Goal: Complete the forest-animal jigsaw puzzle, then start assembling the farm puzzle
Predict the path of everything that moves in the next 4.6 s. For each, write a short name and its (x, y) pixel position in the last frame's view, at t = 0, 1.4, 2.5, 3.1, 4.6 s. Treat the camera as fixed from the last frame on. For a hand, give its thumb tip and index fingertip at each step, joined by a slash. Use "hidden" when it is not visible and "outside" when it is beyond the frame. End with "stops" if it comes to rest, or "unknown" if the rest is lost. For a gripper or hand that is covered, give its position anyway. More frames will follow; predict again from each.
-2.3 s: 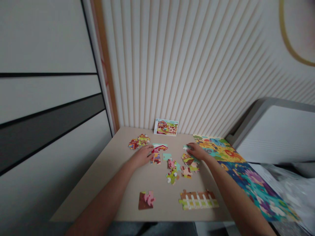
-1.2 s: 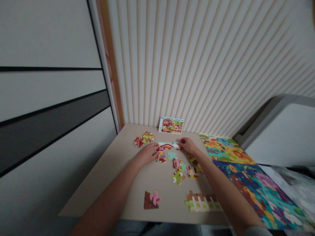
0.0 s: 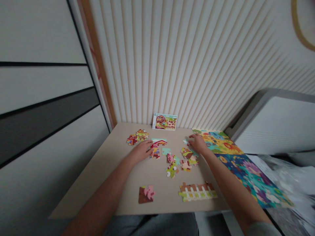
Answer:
pink pig puzzle piece: (171, 159) (174, 156) (160, 172) (165, 186) (162, 192)
left hand: (153, 149)/(155, 144) (153, 149)/(156, 144) (144, 202)/(151, 195) (149, 199)/(153, 189) (149, 200)/(154, 192)
right hand: (190, 141)/(189, 138) (176, 161)/(173, 153) (161, 181)/(158, 169) (169, 193)/(166, 181) (170, 201)/(162, 199)

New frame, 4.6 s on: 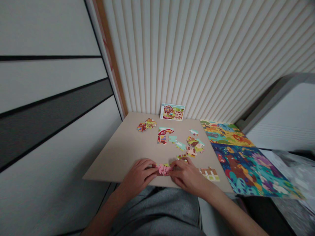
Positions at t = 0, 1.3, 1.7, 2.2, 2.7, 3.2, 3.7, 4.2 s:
green puzzle piece with white tabs: (183, 158) (183, 158) (183, 158) (183, 158) (180, 157) (177, 150) stops
brown and green puzzle piece: (192, 142) (192, 142) (192, 142) (192, 142) (192, 142) (191, 141) (191, 140) (195, 136)
left hand: (156, 176)/(161, 170) (164, 188)/(172, 175) (164, 188)/(171, 176) (162, 186)/(169, 175) (162, 185)/(169, 176) (162, 187)/(169, 176) (175, 151)/(176, 149) (173, 149)/(177, 147)
right hand: (174, 177)/(167, 176) (192, 180)/(186, 173) (192, 177)/(186, 172) (193, 168)/(186, 161) (183, 161)/(179, 154) (190, 142)/(188, 141) (193, 145)/(192, 137) (197, 139)/(200, 130)

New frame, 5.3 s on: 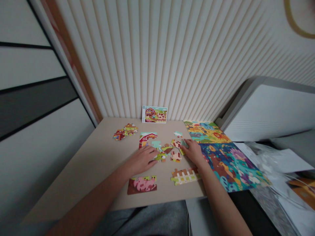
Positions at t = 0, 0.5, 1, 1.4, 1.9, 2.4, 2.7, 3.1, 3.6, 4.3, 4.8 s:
sky and red roof puzzle piece: (185, 144) (187, 140) (180, 139) (181, 137) (157, 134) (156, 134) (159, 135) stops
plain mint sky puzzle piece: (156, 144) (156, 144) (156, 144) (156, 144) (156, 144) (156, 144) (156, 144) (156, 144) (157, 144) (165, 133) (165, 141)
left hand: (158, 161)/(162, 155) (157, 161)/(161, 155) (158, 161)/(161, 156) (157, 160)/(161, 154) (143, 144)/(148, 139) stops
right hand: (181, 145)/(182, 141) (189, 140)/(189, 136) (184, 140)/(186, 139) (187, 135)/(186, 133) (159, 132)/(158, 132) (159, 134)/(158, 133) (172, 128)/(169, 127) (178, 137)/(176, 135) (159, 146)/(158, 142) (168, 133)/(169, 132) (169, 139)/(169, 137)

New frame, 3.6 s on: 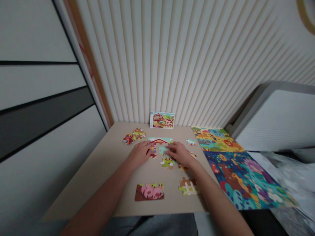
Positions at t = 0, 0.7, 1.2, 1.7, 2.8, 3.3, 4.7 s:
brown and green puzzle piece: (174, 156) (174, 156) (174, 156) (177, 155) hidden (182, 156) (182, 156)
plain mint sky puzzle piece: (164, 150) (173, 139) (173, 147) (168, 153) (163, 146) (164, 155) (186, 137)
mint puzzle piece with cloud: hidden hidden hidden hidden (172, 152) (175, 141) (172, 141)
left hand: (151, 149)/(154, 145) (150, 149)/(154, 145) (151, 149)/(154, 145) (164, 164)/(170, 159) (156, 151)/(162, 147) (158, 155)/(164, 153) (154, 149)/(156, 143)
right hand: (167, 152)/(166, 148) (175, 140)/(176, 138) (177, 145)/(176, 144) (175, 160)/(173, 152) (176, 152)/(173, 147) (178, 138)/(179, 134) (189, 138)/(188, 134)

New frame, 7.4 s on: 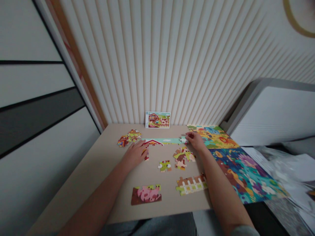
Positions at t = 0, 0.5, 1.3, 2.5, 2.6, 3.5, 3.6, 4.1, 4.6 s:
left hand: (147, 150)/(150, 144) (147, 150)/(150, 144) (147, 150)/(150, 144) (145, 148)/(148, 142) (146, 149)/(150, 144) (135, 214)/(143, 197) (137, 216)/(146, 198) (139, 218)/(147, 198) (140, 218)/(147, 197)
right hand: (186, 137)/(186, 135) (187, 139)/(184, 137) (182, 140)/(181, 140) (199, 179)/(195, 175) (193, 185)/(190, 178) (184, 206)/(183, 186) (183, 206)/(182, 186) (188, 198)/(184, 181) (191, 158)/(188, 150)

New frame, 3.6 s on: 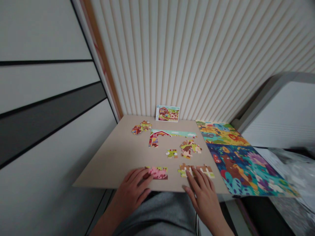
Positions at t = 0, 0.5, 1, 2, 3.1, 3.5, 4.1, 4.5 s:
green and cream puzzle piece: (197, 149) (197, 149) (196, 147) (175, 166) (174, 171) (173, 171) (179, 165) (184, 165)
right hand: (187, 188)/(187, 171) (191, 182)/(189, 167) (197, 150)/(195, 143) (178, 161)/(174, 158) (175, 165)/(172, 163) (174, 165)/(170, 164) (183, 165)/(183, 162) (189, 166)/(188, 163)

